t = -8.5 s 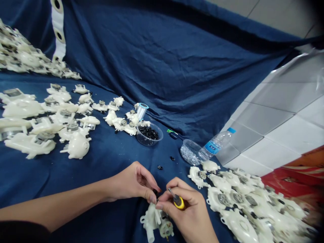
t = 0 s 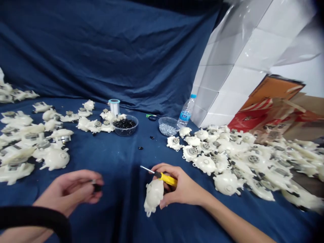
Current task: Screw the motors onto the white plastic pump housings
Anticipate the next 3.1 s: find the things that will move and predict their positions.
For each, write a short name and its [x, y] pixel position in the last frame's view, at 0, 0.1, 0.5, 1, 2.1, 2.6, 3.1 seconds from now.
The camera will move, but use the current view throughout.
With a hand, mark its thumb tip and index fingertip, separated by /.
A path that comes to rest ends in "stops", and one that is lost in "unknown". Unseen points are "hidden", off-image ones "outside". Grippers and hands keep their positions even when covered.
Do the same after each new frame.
yellow-handled screwdriver: [161, 176] [155, 175] [155, 161] [154, 167] [157, 166] [154, 169] [162, 158]
white pump housing with motor: [154, 196] [151, 197] [160, 183] [154, 190] [163, 185] [161, 187] [150, 183]
small black plastic clip: hidden [119, 178] [145, 163] [146, 168] hidden hidden [144, 169]
right hand: [161, 214]/[155, 181] [153, 210]/[150, 182] [154, 170]/[154, 167] [150, 183]/[149, 174] [154, 169]/[155, 174] [152, 170]/[155, 178] [160, 163]/[158, 159]

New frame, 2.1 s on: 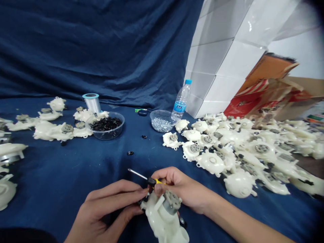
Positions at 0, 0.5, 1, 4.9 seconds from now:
yellow-handled screwdriver: [152, 182] [149, 187] [159, 167] [172, 190]
white pump housing with motor: [165, 217] [161, 219] [144, 214] hidden
left hand: [137, 204]/[152, 196] [135, 208]/[147, 209] [127, 190]/[137, 186] unknown
right hand: [148, 191]/[151, 194] [145, 193]/[151, 198] [156, 177]/[152, 168] [164, 186]/[162, 190]

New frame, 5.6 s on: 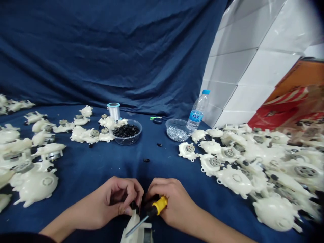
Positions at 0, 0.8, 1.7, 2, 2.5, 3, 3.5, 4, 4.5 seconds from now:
yellow-handled screwdriver: [153, 211] [165, 200] [162, 193] [159, 201] [158, 200] [156, 198] stops
small black plastic clip: [134, 206] [138, 207] [139, 206] [139, 205] [141, 208] [142, 210] [141, 212] stops
left hand: [139, 206]/[123, 208] [140, 207]/[126, 208] [142, 210]/[129, 212] [143, 212]/[134, 207] [141, 215]/[142, 205] [144, 218]/[144, 209] [143, 218]/[144, 213] [144, 218]/[144, 213] [143, 219]/[146, 205]
right hand: [155, 206]/[143, 207] [142, 215]/[143, 208] [143, 211]/[145, 210] [143, 215]/[148, 211] [138, 217]/[146, 213] [137, 225]/[149, 211] [137, 221]/[147, 211] [138, 225]/[147, 208] [138, 225]/[148, 209]

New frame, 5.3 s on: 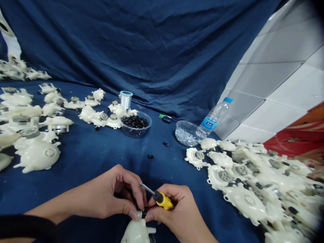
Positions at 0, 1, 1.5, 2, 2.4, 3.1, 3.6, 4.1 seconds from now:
yellow-handled screwdriver: [158, 197] [159, 199] [178, 201] [175, 214] [173, 214] [173, 215] [173, 216] [173, 208]
left hand: [143, 223]/[146, 213] [139, 236]/[143, 214] [143, 226]/[138, 218] [142, 220]/[144, 216] [144, 220]/[145, 215] [135, 223]/[138, 217] [134, 223]/[137, 216] [136, 222]/[133, 222]
right hand: [136, 224]/[150, 207] [139, 227]/[157, 210] [178, 209]/[173, 201] [174, 216]/[171, 217] [173, 218]/[171, 220] [173, 220]/[173, 226] [176, 226]/[171, 209] [176, 213]/[174, 212]

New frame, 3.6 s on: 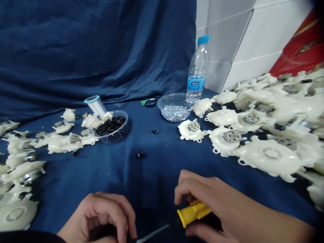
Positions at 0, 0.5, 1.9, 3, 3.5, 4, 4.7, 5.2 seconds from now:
yellow-handled screwdriver: [180, 219] [175, 211] [175, 214] [178, 218] [179, 219] [178, 219] [176, 217] [178, 225]
small silver screw: hidden hidden hidden outside [135, 242] outside outside outside
right hand: [188, 228]/[174, 212] [180, 217]/[178, 216] [180, 219]/[183, 221] [183, 227]/[189, 220] [182, 225]/[186, 219] [181, 222]/[184, 218] [180, 227]/[178, 223] [184, 229]/[180, 220]

